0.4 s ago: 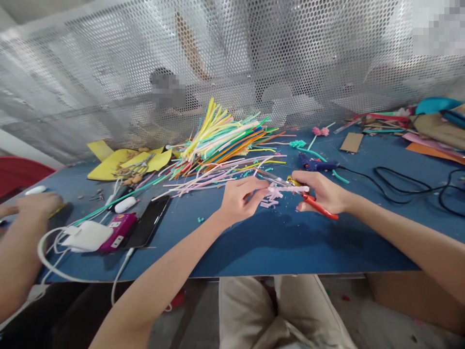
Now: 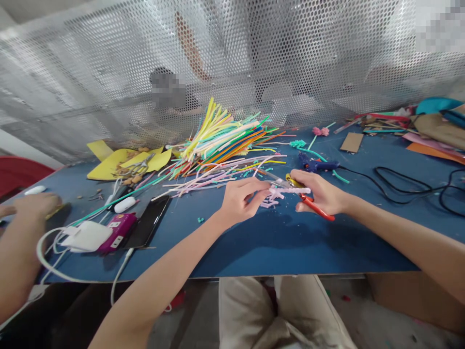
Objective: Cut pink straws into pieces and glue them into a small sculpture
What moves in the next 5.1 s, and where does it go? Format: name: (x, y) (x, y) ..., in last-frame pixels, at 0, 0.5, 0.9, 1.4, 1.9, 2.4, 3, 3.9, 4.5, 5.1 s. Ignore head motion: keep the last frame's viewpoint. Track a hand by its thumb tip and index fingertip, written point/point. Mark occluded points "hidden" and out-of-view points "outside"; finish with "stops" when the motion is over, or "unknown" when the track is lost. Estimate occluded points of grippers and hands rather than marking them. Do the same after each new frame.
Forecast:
scissors with red and yellow handles: (295, 190) (295, 189) (295, 189) (303, 165) (312, 159) (309, 162) (311, 161) stops
pink pipe-cleaner sculpture with stem: (288, 190) (288, 191) (289, 192) (284, 180) (279, 179) stops
left hand: (269, 193)/(270, 192) (269, 192)/(272, 192) (269, 193)/(272, 192) (266, 186)/(268, 184) (267, 184)/(266, 183) (269, 187)/(270, 183) (267, 185)/(268, 183) (260, 177)/(260, 180) (262, 179)/(263, 181) (262, 179)/(258, 184)
right hand: (294, 211)/(301, 193) (294, 210)/(302, 193) (289, 202)/(304, 195) (291, 180)/(302, 182) (291, 178)/(296, 180) (289, 180)/(296, 182) (291, 180)/(296, 182) (292, 173)/(297, 174) stops

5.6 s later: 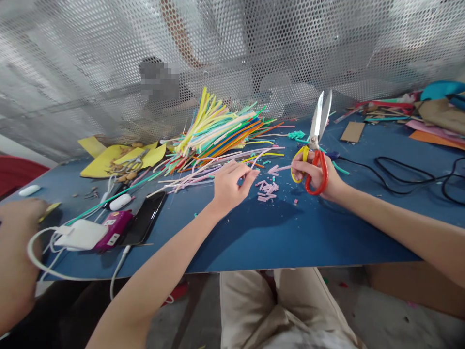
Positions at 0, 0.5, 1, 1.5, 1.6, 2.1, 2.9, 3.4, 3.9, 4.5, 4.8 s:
scissors with red and yellow handles: (314, 147) (310, 151) (301, 158) (305, 163) (303, 173) (298, 183) (299, 186) (296, 184) (296, 185) (296, 180) (301, 155)
left hand: (257, 173)/(253, 180) (267, 183)/(265, 178) (264, 180)/(263, 177) (258, 177)/(260, 175) (258, 177)/(260, 176) (260, 180)/(262, 179) (258, 181)/(263, 179) (261, 182)/(263, 181) (261, 183)/(264, 181) (260, 182)/(264, 181) (260, 179)/(263, 175)
right hand: (292, 164)/(296, 167) (289, 168)/(293, 171) (286, 174)/(291, 178) (296, 182)/(302, 174) (293, 188)/(301, 178) (288, 197)/(298, 188) (290, 203)/(291, 193) (287, 201)/(293, 190) (287, 201)/(298, 189) (288, 192)/(304, 188) (291, 171)/(300, 170)

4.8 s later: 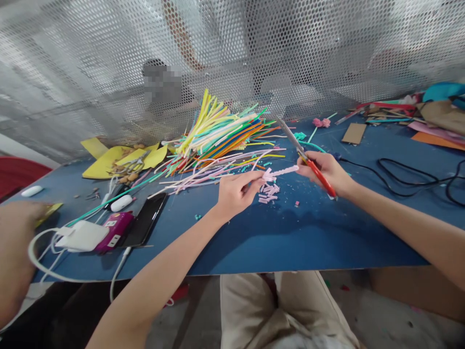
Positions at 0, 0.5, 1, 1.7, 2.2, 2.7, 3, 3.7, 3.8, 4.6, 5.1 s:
scissors with red and yellow handles: (303, 156) (317, 147) (321, 144) (320, 144) (317, 147) (319, 146) (315, 149) (312, 150) (312, 150) (322, 142) (347, 123)
pink pipe-cleaner sculpture with stem: (280, 172) (278, 176) (280, 169) (279, 173) (276, 174) (276, 176) (276, 176) (275, 177) (276, 177) (275, 170) (283, 197)
left hand: (262, 180)/(265, 176) (267, 182)/(267, 181) (265, 178)/(263, 171) (271, 186)/(268, 170) (263, 180)/(264, 178) (270, 186)/(270, 174) (270, 186)/(270, 176) (271, 186)/(265, 181) (270, 186)/(264, 183) (264, 180)/(262, 182) (271, 200)/(266, 200)
right hand: (293, 173)/(302, 172) (294, 168)/(293, 169) (291, 167)/(299, 163) (291, 166)/(299, 165) (288, 173)/(295, 168) (287, 175)/(297, 166) (286, 176)/(295, 168) (284, 173)/(294, 169) (284, 174)/(294, 170) (302, 153)/(308, 163) (333, 137)/(340, 138)

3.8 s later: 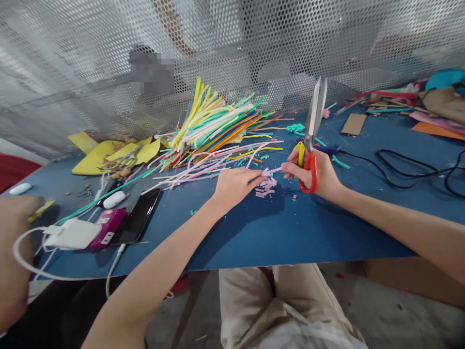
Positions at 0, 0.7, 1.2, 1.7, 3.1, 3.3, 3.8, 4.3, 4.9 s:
scissors with red and yellow handles: (310, 142) (320, 133) (346, 113) hidden (357, 138) stops
pink pipe-cleaner sculpture with stem: (272, 171) (271, 163) (280, 191) (282, 180) (276, 173) (274, 174) stops
dark blue hot glue gun: (326, 149) (326, 149) (326, 149) (326, 149) (319, 164) (311, 170) (306, 172) stops
left hand: (266, 180)/(260, 178) (259, 174)/(258, 177) (268, 195)/(263, 195) (265, 186)/(267, 182) (260, 177)/(264, 173) (259, 176)/(264, 173) (260, 179)/(265, 176) stops
right hand: (280, 168)/(291, 163) (299, 146)/(305, 156) (331, 128)/(338, 129) unknown

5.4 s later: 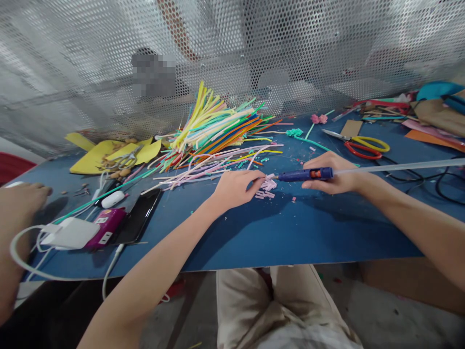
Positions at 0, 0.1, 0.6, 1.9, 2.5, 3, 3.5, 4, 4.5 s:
pink pipe-cleaner sculpture with stem: (272, 178) (272, 178) (275, 171) (275, 164) (274, 166) (271, 160) (259, 148) (254, 142) (279, 171)
dark blue hot glue gun: (305, 175) (305, 175) (301, 172) (306, 148) stops
small pink pipe-cleaner piece: hidden hidden hidden hidden (284, 176) (296, 185) stops
left hand: (262, 181)/(264, 179) (262, 181)/(264, 179) (260, 177)/(261, 176) (261, 172)/(262, 168) (258, 172)/(260, 169) (256, 167)/(257, 164) (247, 159)/(247, 157) (243, 155)/(243, 154) (262, 175)/(264, 169)
right hand: (302, 187)/(320, 183) (302, 187)/(320, 183) (299, 183)/(320, 179) (276, 185)/(279, 185) (291, 180)/(293, 179) (300, 186)/(305, 186) (322, 185)/(325, 184) (338, 169)/(345, 170) (323, 158)/(329, 159)

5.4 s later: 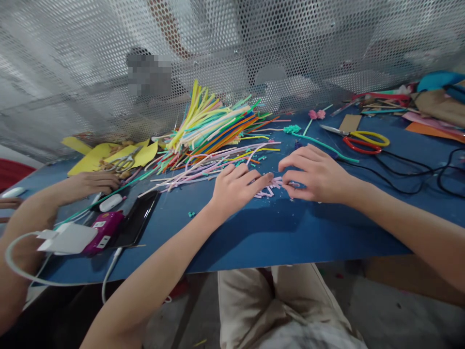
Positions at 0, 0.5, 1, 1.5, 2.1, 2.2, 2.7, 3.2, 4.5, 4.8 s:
right hand: (287, 183)/(288, 184) (286, 185)/(286, 185) (287, 181)/(289, 182) (286, 181)/(288, 181) (286, 175)/(285, 174) (286, 175)/(284, 175) (286, 176)/(285, 177) (281, 176)/(279, 176) (280, 181)/(281, 180) (284, 178)/(285, 179)

